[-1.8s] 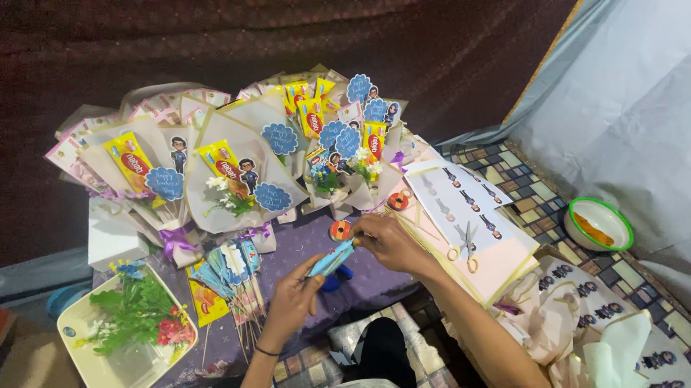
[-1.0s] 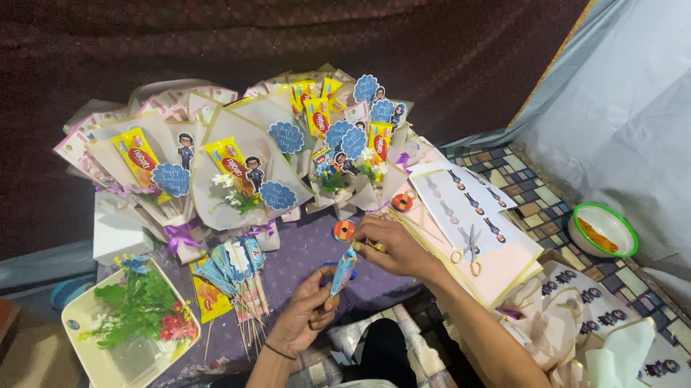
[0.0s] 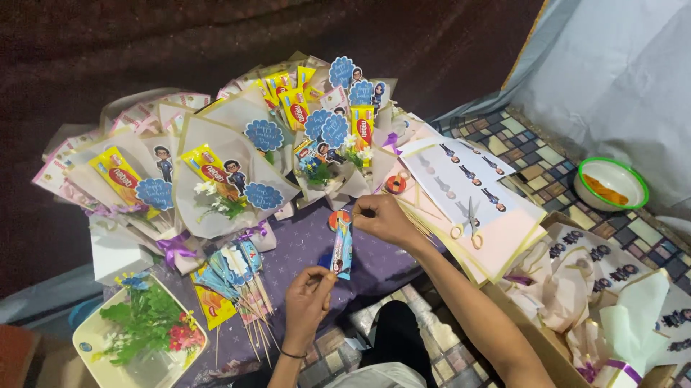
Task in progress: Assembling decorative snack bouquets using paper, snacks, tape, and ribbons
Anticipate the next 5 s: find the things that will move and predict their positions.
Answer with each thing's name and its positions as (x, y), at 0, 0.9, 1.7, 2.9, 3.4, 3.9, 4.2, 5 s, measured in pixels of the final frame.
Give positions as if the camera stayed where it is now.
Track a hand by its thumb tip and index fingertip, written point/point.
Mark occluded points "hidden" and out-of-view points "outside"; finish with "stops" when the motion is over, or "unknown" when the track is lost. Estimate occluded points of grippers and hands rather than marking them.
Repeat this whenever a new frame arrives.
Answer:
light blue snack packet on a wooden skewer: (342, 249) (358, 243) (357, 238) (353, 222) (344, 220) (337, 223) (337, 227) (336, 233)
left hand: (331, 280)/(330, 275) (340, 265)/(341, 262) (340, 258)/(342, 257) (341, 251)/(347, 251) (336, 251)/(339, 250) (332, 253)/(336, 252) (334, 259)/(341, 258) (330, 261)/(335, 261)
right hand: (355, 223)/(358, 225) (377, 219)/(378, 222) (374, 217)/(374, 217) (350, 241)/(352, 231) (344, 246)/(342, 228) (344, 248)/(348, 243) (345, 251)/(356, 246) (347, 253)/(349, 242)

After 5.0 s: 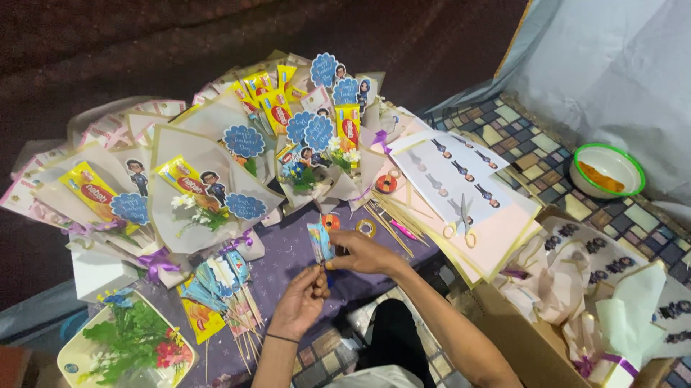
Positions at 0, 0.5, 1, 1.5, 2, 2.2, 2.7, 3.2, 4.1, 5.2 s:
light blue snack packet on a wooden skewer: (320, 241) (300, 238) (302, 247) (308, 254) (306, 258) (302, 259) (303, 257) (306, 252) (298, 258) (280, 245)
blue tape dispenser: hidden (322, 276) (297, 305) stops
left hand: (315, 270)/(320, 270) (302, 266)/(305, 263) (299, 279)/(305, 275) (302, 283)/(305, 285) (300, 286)/(302, 287) (299, 287)/(300, 288) (301, 285)/(305, 283) (305, 283)/(311, 283) (296, 289)/(300, 288) (283, 279)/(289, 274)
right hand: (331, 264)/(333, 251) (343, 278)/(337, 272) (325, 240)/(318, 230) (307, 237)/(303, 227) (306, 240)/(298, 236) (302, 243)/(295, 238) (301, 234)/(297, 225) (307, 227)/(300, 219) (295, 234)/(294, 233) (287, 274)/(290, 269)

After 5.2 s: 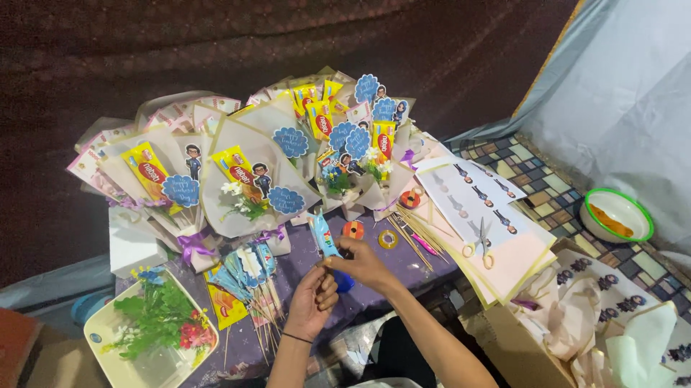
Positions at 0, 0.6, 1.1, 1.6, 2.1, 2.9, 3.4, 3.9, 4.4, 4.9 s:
light blue snack packet on a wooden skewer: (323, 236) (328, 231) (325, 234) (327, 235) (330, 236) (332, 241) (337, 238) stops
blue tape dispenser: (342, 281) (342, 281) (342, 281) (342, 281) (342, 281) (352, 270) (352, 266) (354, 260) stops
left hand: (321, 269)/(326, 265) (322, 268)/(323, 257) (321, 269)/(324, 261) (323, 270)/(326, 263) (326, 273)/(326, 260) (332, 266)/(331, 266) (335, 260)/(335, 259) stops
right hand: (329, 261)/(331, 258) (328, 257)/(328, 254) (327, 260)/(331, 257) (327, 263)/(339, 261) (331, 263)/(342, 260) (364, 274)/(361, 266) (362, 276)/(354, 273) (359, 271)/(352, 270) (357, 274)/(357, 277) (370, 280)/(370, 277)

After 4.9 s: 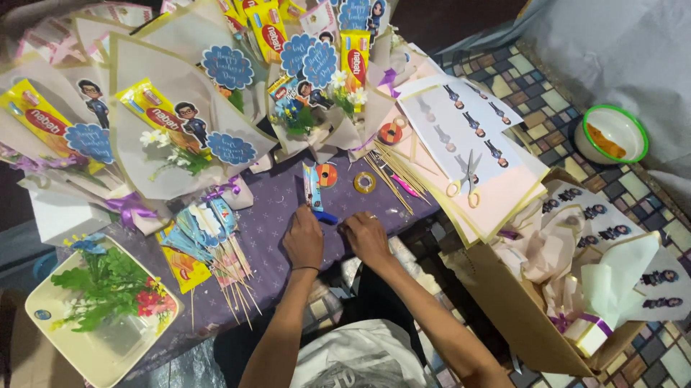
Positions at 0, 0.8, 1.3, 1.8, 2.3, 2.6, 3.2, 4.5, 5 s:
light blue snack packet on a wooden skewer: (312, 186) (314, 185) (317, 185) (317, 186) (321, 185) (320, 188) (327, 187) (322, 193) (322, 192)
left hand: (308, 212)/(307, 210) (310, 211)/(307, 210) (314, 211)/(311, 208) (314, 213)/(312, 211) (315, 218)/(316, 214) (314, 220)/(316, 216) (314, 227)/(317, 219) (303, 223)/(301, 213) (302, 226)/(307, 220)
right hand: (347, 232)/(347, 230) (350, 225)/(343, 223) (349, 215)/(343, 215) (334, 225)/(337, 188) (318, 221)/(327, 188) (316, 219)/(321, 188) (320, 215)/(321, 192) (309, 224)/(314, 212) (308, 222)/(316, 214)

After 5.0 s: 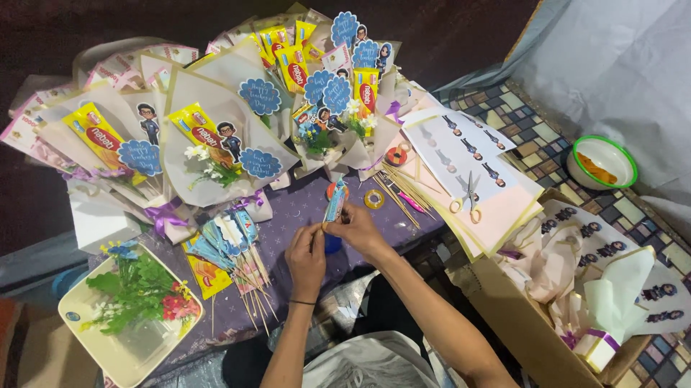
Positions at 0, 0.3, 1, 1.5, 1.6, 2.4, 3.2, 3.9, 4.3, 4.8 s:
light blue snack packet on a wooden skewer: (336, 202) (326, 200) (323, 195) (316, 195) (317, 195) (291, 174) (297, 183) (316, 189) (326, 183) (311, 183)
left hand: (319, 230)/(323, 226) (315, 228)/(319, 226) (314, 227)/(315, 218) (313, 225)/(314, 222) (312, 225)/(313, 222) (298, 210)/(298, 201) (299, 220)/(301, 216) (307, 221)/(307, 213) (316, 225)/(317, 209) (307, 217)/(309, 211)
right hand: (324, 229)/(330, 221) (323, 228)/(324, 218) (320, 223)/(321, 213) (318, 221)/(319, 213) (317, 221)/(318, 216) (317, 212)/(313, 199) (320, 223)/(310, 213) (324, 218)/(322, 209) (330, 213)/(329, 212) (322, 213)/(315, 205)

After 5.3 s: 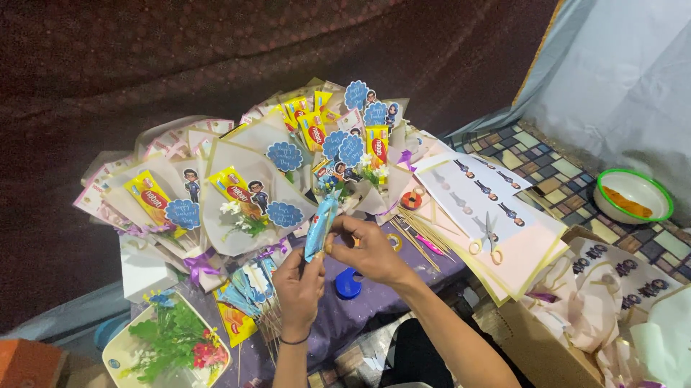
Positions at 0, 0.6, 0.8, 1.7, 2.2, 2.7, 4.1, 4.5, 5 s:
light blue snack packet on a wooden skewer: (321, 226) (335, 222) (339, 217) (338, 223) (338, 217) (338, 216) (316, 218) (307, 226) (265, 268)
left hand: (318, 260)/(321, 258) (324, 252)/(328, 249) (328, 250)/(327, 244) (326, 252)/(324, 248) (325, 248)/(320, 241) (323, 247)/(324, 243) (319, 256)/(323, 247) (314, 254)/(316, 255) (274, 285)/(283, 288)
right hand: (329, 249)/(323, 238) (337, 247)/(334, 236) (338, 241)/(336, 232) (336, 248)/(334, 228) (334, 244)/(334, 227) (334, 243)/(328, 211) (331, 246)/(322, 230) (325, 252)/(316, 239) (310, 313)/(310, 310)

